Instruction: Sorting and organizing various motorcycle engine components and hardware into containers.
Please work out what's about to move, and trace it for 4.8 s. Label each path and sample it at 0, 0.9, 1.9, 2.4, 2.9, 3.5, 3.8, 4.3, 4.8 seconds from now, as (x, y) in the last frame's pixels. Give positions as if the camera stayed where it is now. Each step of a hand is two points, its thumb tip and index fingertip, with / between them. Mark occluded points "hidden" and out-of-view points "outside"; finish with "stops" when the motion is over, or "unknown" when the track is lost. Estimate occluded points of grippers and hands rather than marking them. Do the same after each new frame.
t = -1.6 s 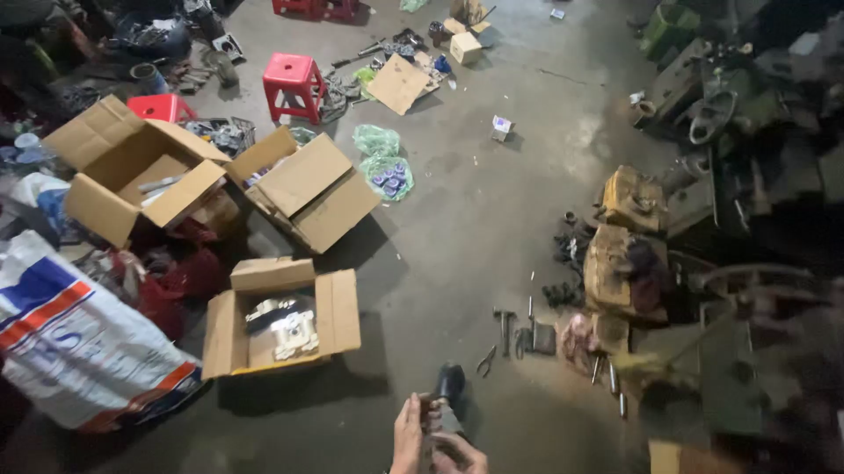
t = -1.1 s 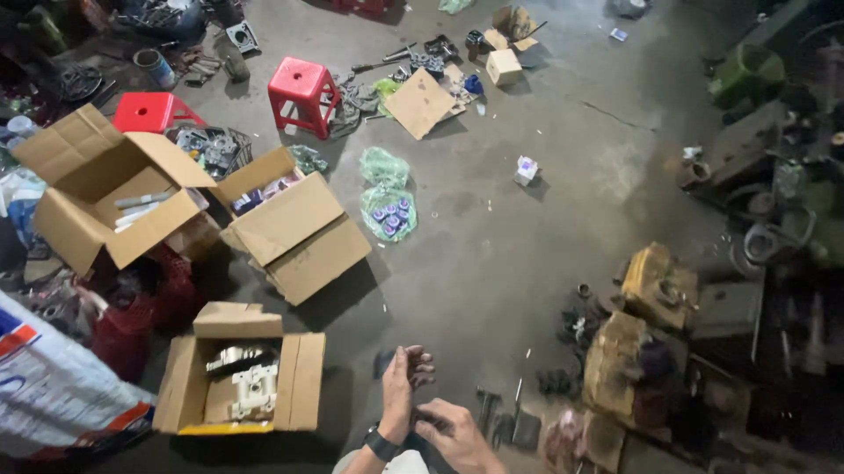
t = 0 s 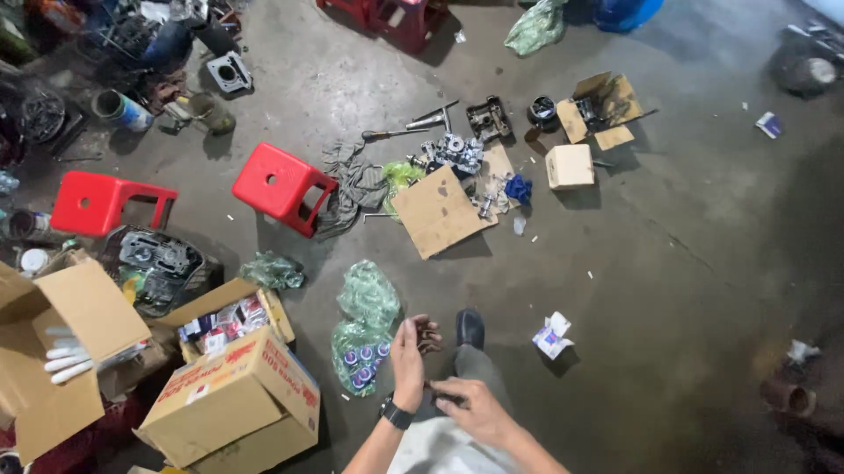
small toothed metal cam sprocket: hidden (458, 140) (669, 123) outside outside outside outside outside outside
left hand: (408, 320)/(427, 319) (430, 231)/(436, 230) (633, 98)/(637, 105) outside outside outside outside outside outside
right hand: (440, 405)/(432, 386) (459, 141)/(469, 139) (689, 135)/(680, 135) outside outside outside outside outside outside

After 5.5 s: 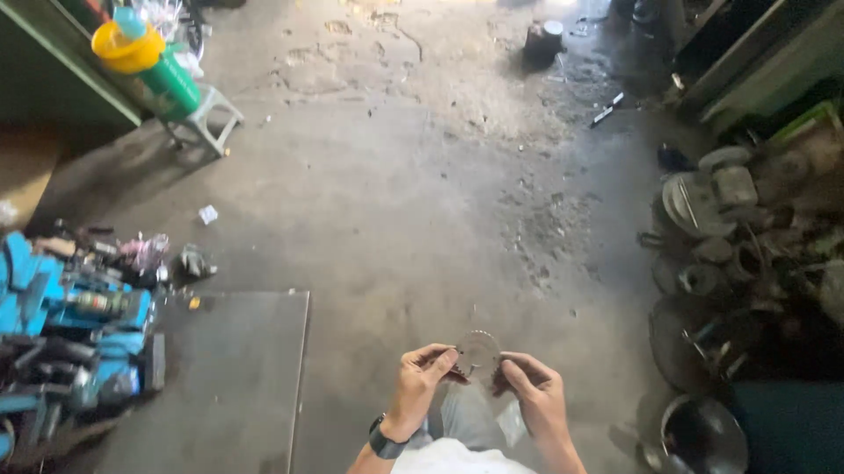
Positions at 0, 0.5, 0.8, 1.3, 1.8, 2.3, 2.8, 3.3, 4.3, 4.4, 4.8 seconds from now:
small toothed metal cam sprocket: (477, 354) (461, 88) (437, 26) outside outside outside outside outside outside outside outside
left hand: (450, 355)/(460, 355) (446, 87)/(451, 93) (423, 42)/(429, 46) outside outside outside outside outside outside outside outside
right hand: (508, 365)/(498, 358) (479, 87)/(475, 89) (452, 4)/(449, 9) outside outside outside outside outside outside outside outside

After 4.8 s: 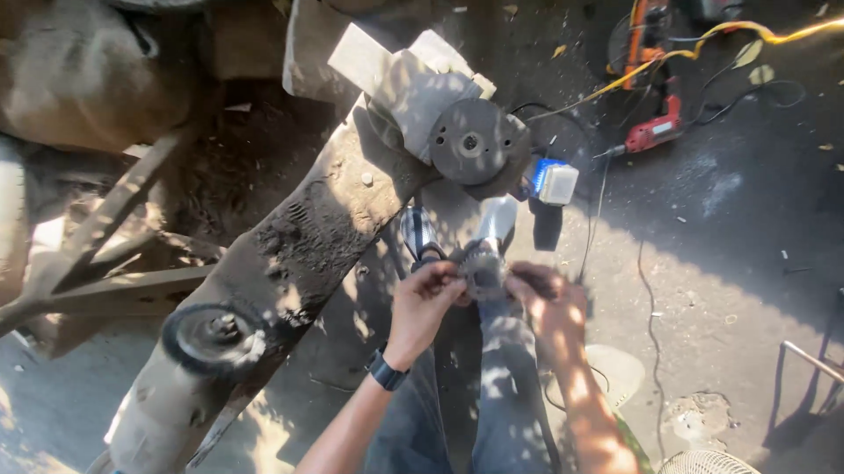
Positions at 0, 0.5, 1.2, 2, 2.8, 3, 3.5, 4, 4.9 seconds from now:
small toothed metal cam sprocket: (483, 274) (469, 188) (474, 179) (483, 202) (473, 182) (475, 182) (476, 165) (477, 169) (475, 162)
left hand: (458, 284)/(460, 270) (449, 201)/(451, 196) (453, 195)/(456, 188) (452, 210)/(456, 198) (449, 195)/(452, 189) (453, 196)/(456, 193) (462, 187)/(465, 199) stops
right hand: (511, 283)/(516, 265) (505, 171)/(500, 163) (501, 181)/(502, 166) (505, 193)/(502, 185) (497, 180)/(497, 169) (498, 177)/(498, 164) (495, 147)/(488, 133) (507, 133)/(501, 114) (497, 147)/(507, 133)

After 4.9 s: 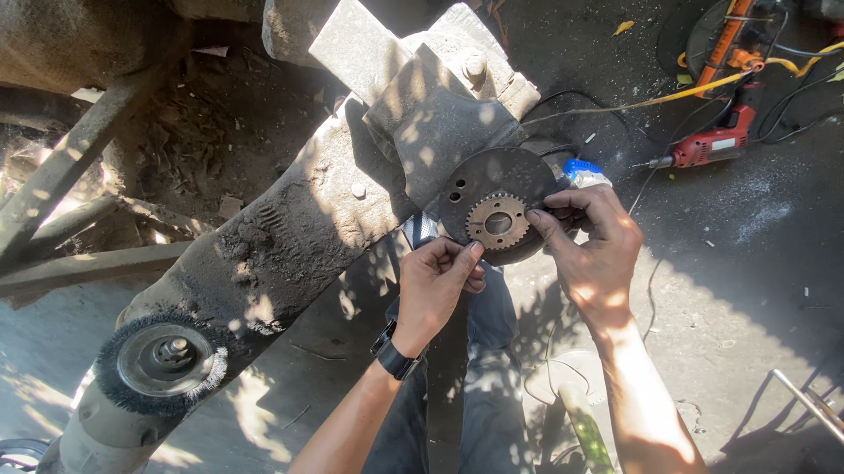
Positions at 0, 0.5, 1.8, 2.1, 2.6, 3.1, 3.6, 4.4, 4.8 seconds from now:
small toothed metal cam sprocket: (497, 222) (500, 221) (493, 229) (497, 251) (506, 244) (504, 227) (495, 218) stops
left hand: (475, 249)/(475, 260) (465, 253)/(457, 246) (483, 250)/(463, 215) (477, 277)/(475, 269) (456, 247)/(457, 223) (474, 247)/(472, 214) (476, 249)/(464, 208) (482, 249)/(463, 220) (482, 252)/(466, 222)
right hand: (532, 217)/(550, 201) (543, 220)/(551, 201) (520, 229)/(527, 211) (541, 250)/(544, 222) (538, 250)/(545, 228) (536, 236)/(542, 217) (527, 223)/(532, 201) stops

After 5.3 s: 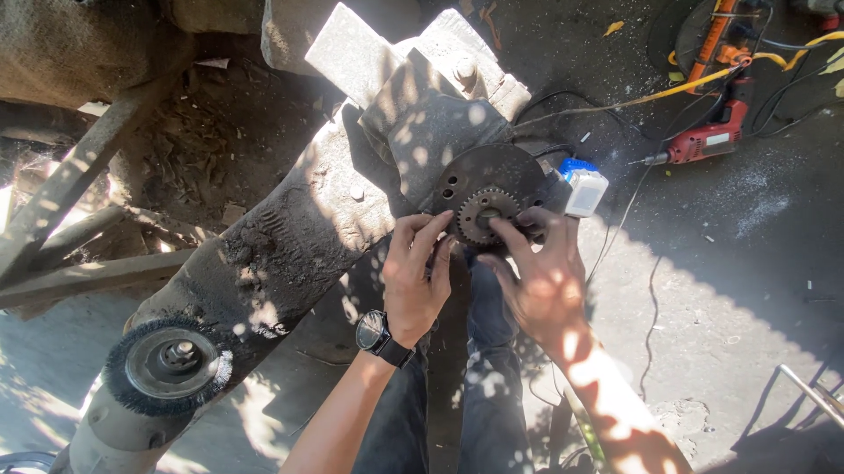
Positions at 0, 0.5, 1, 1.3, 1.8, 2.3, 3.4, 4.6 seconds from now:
small toothed metal cam sprocket: (488, 219) (507, 229) (493, 215) stops
left hand: (451, 242)/(449, 213) (465, 251)/(457, 217) (474, 246)/(458, 201) (466, 243)/(461, 200) (465, 241)/(460, 201) (467, 243)/(459, 205) stops
right hand: (482, 258)/(497, 219) (522, 252)/(520, 243) (522, 233)/(531, 237) (509, 230)/(537, 213) (509, 231)/(536, 216) (510, 233)/(535, 214) (517, 222)/(535, 213) (516, 224)/(533, 216)

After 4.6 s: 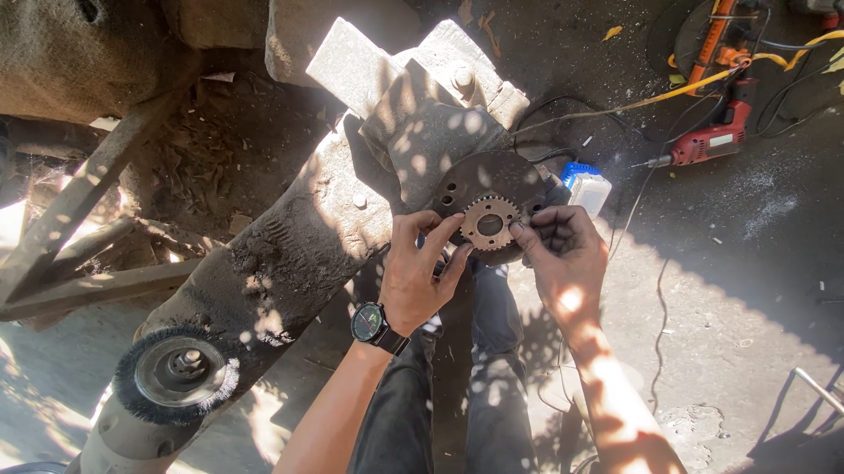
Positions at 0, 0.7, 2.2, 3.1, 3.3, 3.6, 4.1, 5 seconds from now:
small toothed metal cam sprocket: (491, 224) (489, 225) (495, 228) (546, 312) (511, 370) outside outside outside
left hand: (467, 250)/(459, 215) (466, 251)/(459, 217) (457, 233)/(445, 225) (489, 319)/(499, 302) (494, 379)/(496, 370) outside outside outside
right hand: (516, 229)/(533, 221) (518, 229)/(533, 222) (510, 252)/(537, 199) (581, 318)/(581, 298) (534, 380)/(541, 364) outside outside outside

